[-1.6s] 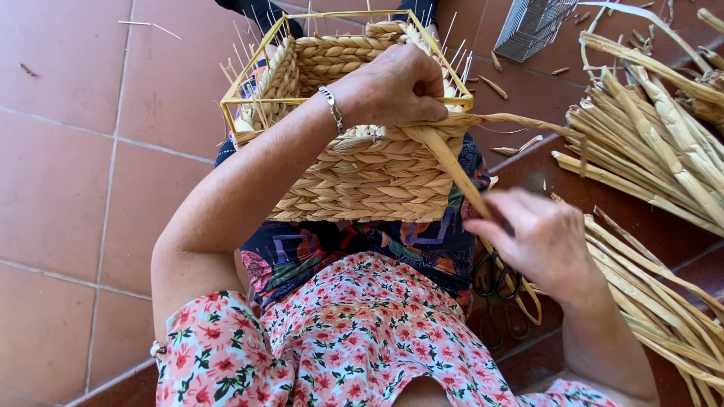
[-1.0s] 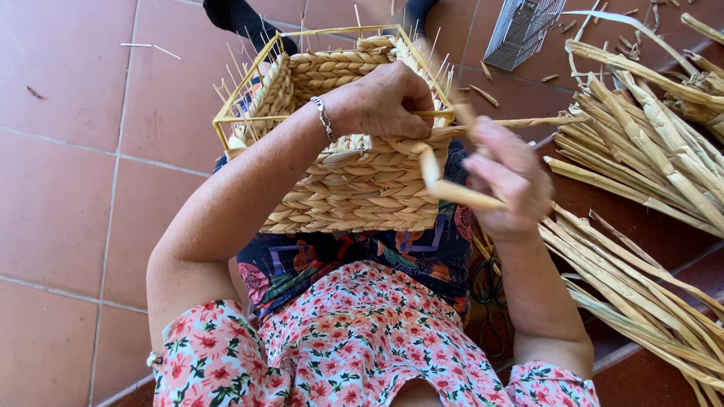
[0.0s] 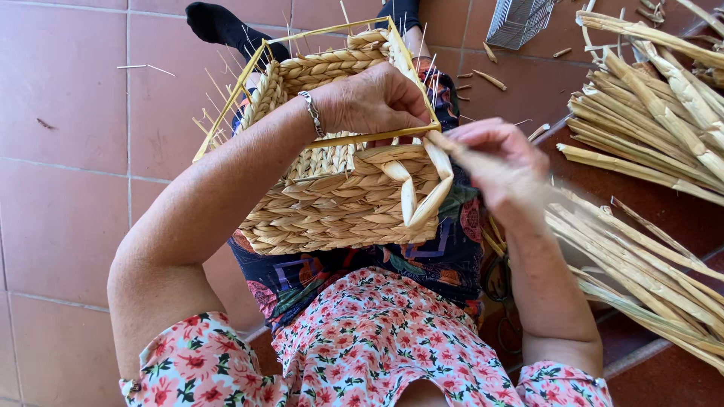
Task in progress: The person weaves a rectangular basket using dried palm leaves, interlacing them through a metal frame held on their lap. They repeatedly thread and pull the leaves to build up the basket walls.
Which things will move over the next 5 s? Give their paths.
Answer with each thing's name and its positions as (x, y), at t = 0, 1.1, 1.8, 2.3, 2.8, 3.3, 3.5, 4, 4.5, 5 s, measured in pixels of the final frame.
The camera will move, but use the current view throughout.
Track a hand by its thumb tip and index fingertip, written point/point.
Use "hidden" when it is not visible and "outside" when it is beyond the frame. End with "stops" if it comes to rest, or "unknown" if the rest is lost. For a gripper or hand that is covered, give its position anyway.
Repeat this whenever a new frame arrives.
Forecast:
woven rectangular basket with yellow metal frame: (330, 149) (334, 150) (339, 147) (338, 151) (339, 154) (338, 153) (305, 147) (247, 129) (365, 113) (360, 102)
dried palm leaf strand: (443, 170) (454, 144) (525, 142) (522, 138) (532, 147) (453, 131) (406, 112) (207, 130) (291, 146) (300, 134)
long tapered dried palm leaf strand: hidden hidden (490, 158) (504, 152) (482, 154) (463, 155) (435, 138) (276, 190) (352, 225) (357, 211)
left hand: (426, 130)/(423, 134) (428, 165)/(443, 134) (419, 150)/(429, 131) (427, 137)/(431, 134) (429, 141)/(432, 141) (433, 126)/(413, 142) (362, 106)/(349, 126) (112, 137)/(118, 134) (235, 150)/(235, 144) (262, 142)/(257, 118)
right hand: (453, 148)/(454, 135) (442, 88)/(451, 91) (617, 87)/(600, 98) (645, 134)/(655, 125) (475, 146)/(487, 135) (449, 127)/(445, 135) (467, 91)/(446, 105) (341, 62)/(347, 56) (458, 83)/(486, 53) (329, 136)/(321, 116)

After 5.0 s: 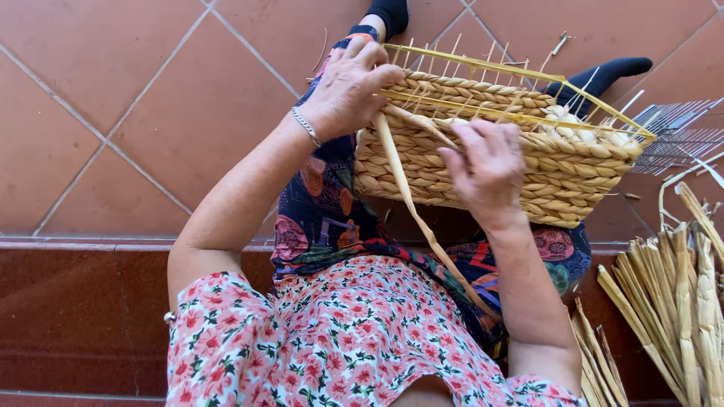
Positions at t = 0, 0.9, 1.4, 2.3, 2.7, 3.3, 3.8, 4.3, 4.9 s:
woven rectangular basket with yellow metal frame: (498, 141) (497, 136) (494, 134) (440, 164) (430, 151) (497, 146) (495, 124) stops
dried palm leaf strand: (428, 124) (424, 125) (422, 115) (376, 146) (364, 133) (418, 134) (406, 115) (432, 122) hidden
long tapered dried palm leaf strand: (419, 220) (410, 222) (411, 226) (331, 240) (319, 233) (393, 233) (386, 218) (405, 215) (483, 123)
broad dried palm leaf strand: hidden hidden hidden outside outside (537, 203) (495, 141) (521, 160) (497, 179)
left hand: (383, 101)/(400, 80) (404, 123)/(409, 109) (402, 115)/(410, 96) (329, 118)/(327, 109) (315, 111)/(312, 105) (368, 125)/(372, 119) (378, 132)/(378, 120) (397, 95)/(407, 84) (417, 127)/(422, 100)
right hand: (452, 148)/(466, 129) (429, 133)/(438, 128) (439, 113)/(448, 118) (520, 255)/(527, 258) (547, 324)/(557, 322) (451, 169)/(461, 169) (396, 115)/(408, 118) (382, 176)/(405, 158) (451, 113)/(461, 114)

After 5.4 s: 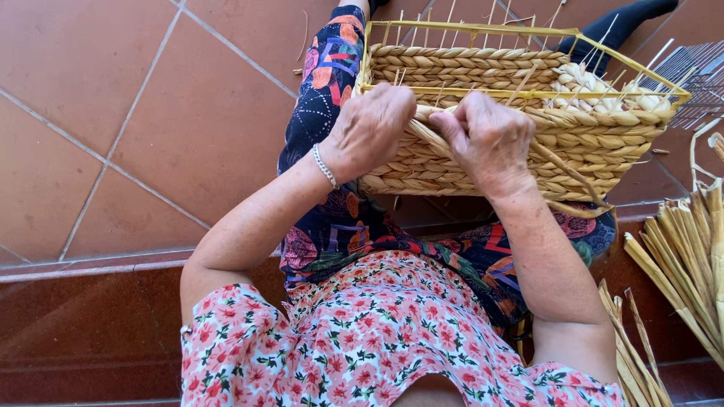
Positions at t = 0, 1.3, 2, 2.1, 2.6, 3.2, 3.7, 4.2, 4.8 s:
long tapered dried palm leaf strand: (515, 136) (498, 168) (481, 222) (479, 214) (532, 144) hidden hidden hidden hidden
broad dried palm leaf strand: (509, 181) (552, 171) (535, 184) (547, 177) (580, 198) (580, 178) (568, 186) (575, 187) (603, 151)
left hand: (403, 114)/(406, 106) (440, 120)/(442, 103) (436, 93)/(448, 66) (438, 98)/(453, 76) (432, 133)/(468, 101) (438, 137)/(446, 126) (446, 94)/(457, 77) (446, 124)/(480, 101) (464, 144)/(495, 86)
right hand: (431, 117)/(462, 122) (456, 116)/(470, 101) (463, 119)/(477, 122) (463, 122)/(482, 118) (482, 128)/(498, 125) (468, 114)/(500, 117) (486, 126)/(508, 133) (492, 156)/(495, 144) (490, 110)/(494, 97)

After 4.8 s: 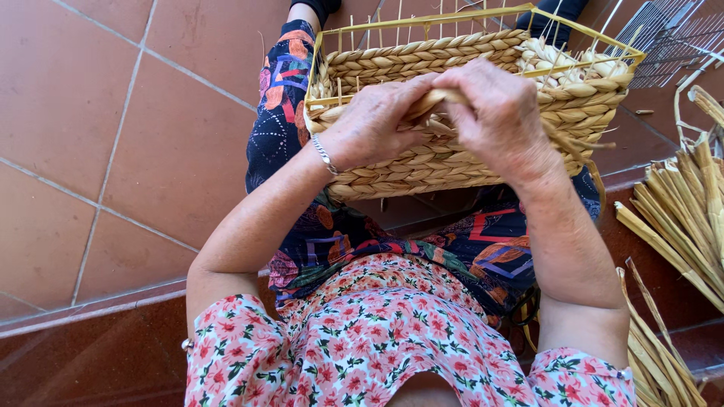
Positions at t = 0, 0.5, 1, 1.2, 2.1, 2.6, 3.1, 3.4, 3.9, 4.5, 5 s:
woven rectangular basket with yellow metal frame: (464, 107) (465, 103) (465, 106) (467, 104) (464, 108) (466, 106) (469, 107) (467, 114) (471, 148) (454, 149) (479, 129)
broad dried palm leaf strand: (543, 124) (542, 130) (549, 126) (542, 108) (546, 129) (545, 151) (557, 150) (541, 153) (516, 162) (510, 171) (541, 162)
thin greenish dried palm leaf strand: hidden hidden hidden hidden hidden hidden hidden hidden hidden (655, 365) (638, 199)
left hand: (425, 135)/(442, 72) (415, 128)/(430, 105) (414, 132)/(413, 124) (410, 132)/(414, 122) (419, 97)/(439, 70) (453, 123)/(446, 102) (435, 118)/(433, 112) (446, 90)/(444, 67) (427, 105)/(419, 101) (404, 116)/(408, 108) (432, 124)/(437, 119)
right hand: (441, 98)/(441, 84) (448, 118)/(457, 92) (435, 104)/(450, 98) (424, 97)/(456, 101) (469, 138)/(483, 128) (477, 81)/(491, 87) (449, 101)/(483, 101) (482, 110)/(506, 117) (540, 155)/(569, 155) (619, 285)/(626, 286) (521, 157)/(535, 158)

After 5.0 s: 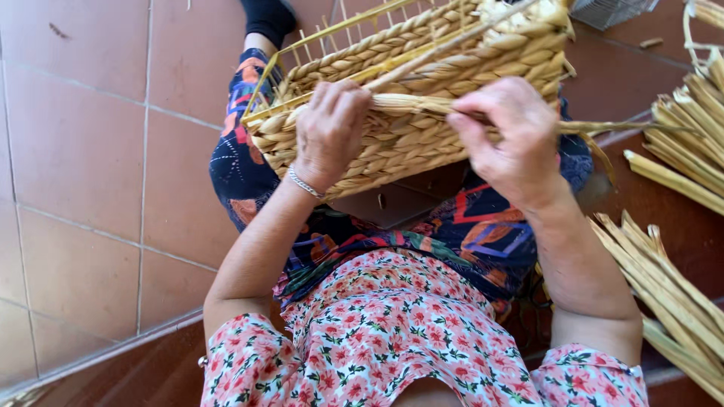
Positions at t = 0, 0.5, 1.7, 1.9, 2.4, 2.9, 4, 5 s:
woven rectangular basket with yellow metal frame: (413, 96) (403, 79) (415, 69) (408, 64) (383, 54) (386, 44) (397, 43) (415, 64)
broad dried palm leaf strand: (486, 113) (494, 106) (499, 82) (435, 82) (402, 49) (408, 64) (377, 17) outside
thin greenish dried palm leaf strand: (588, 127) (521, 39) (523, 27) (523, 26) (498, 11) (491, 15) (507, 21) (504, 87)
left hand: (366, 103)/(365, 96) (368, 116)/(367, 102) (403, 56)/(410, 14) (401, 59)/(411, 31) (368, 10)/(392, 3) (393, 38)/(387, 43) (404, 45)/(393, 78) (470, 38)/(455, 40)
right hand: (454, 113)/(467, 110) (379, 83)/(400, 78) (606, 68)/(623, 52) (426, 59)/(418, 45) (397, 65)/(392, 46) (409, 67)/(413, 48) (391, 72)/(401, 50) (442, 114)/(443, 109)

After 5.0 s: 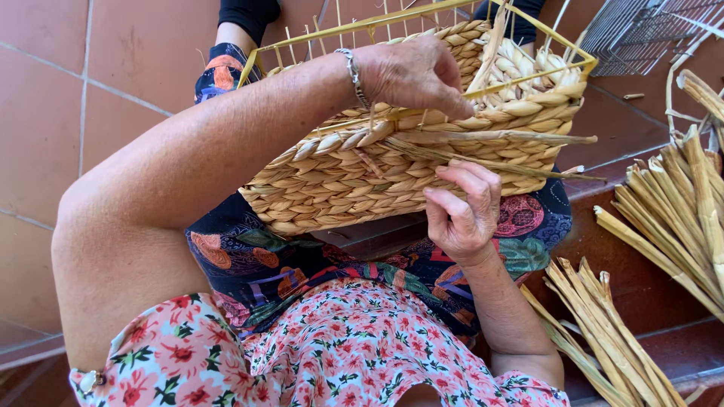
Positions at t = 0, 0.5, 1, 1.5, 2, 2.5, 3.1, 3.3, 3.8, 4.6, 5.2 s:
woven rectangular basket with yellow metal frame: (407, 127) (406, 138) (404, 154) (392, 151) (400, 133) (391, 145) (396, 129) (380, 126) (371, 146) (371, 150) (366, 151)
broad dried palm leaf strand: (484, 68) (479, 73) (443, 87) (456, 152) (473, 173) (549, 150) (488, 92) (471, 114) (455, 150) (487, 198) (440, 219)
thin greenish dried palm leaf strand: (492, 165) (484, 159) (497, 171) (488, 175) (480, 178) (483, 178) (480, 141) (469, 155) (448, 193) (550, 222) (516, 191)
left hand: (467, 113)/(450, 101) (435, 105)/(433, 93) (406, 102)/(410, 101) (337, 132)/(337, 109) (389, 126)/(390, 111) (382, 117)/(380, 79) (241, 131)/(209, 109) (216, 111)/(180, 87) (318, 140)/(312, 127) (373, 165)/(411, 116) (379, 154)/(386, 147)
right hand: (428, 185)/(432, 189) (447, 207)/(453, 211) (456, 197)/(466, 202) (434, 165)/(458, 162) (448, 171)/(471, 188) (621, 164)/(640, 170) (577, 97)/(573, 108) (557, 139)/(557, 147) (524, 172)/(541, 165) (423, 159)/(425, 156) (414, 142)/(443, 142)

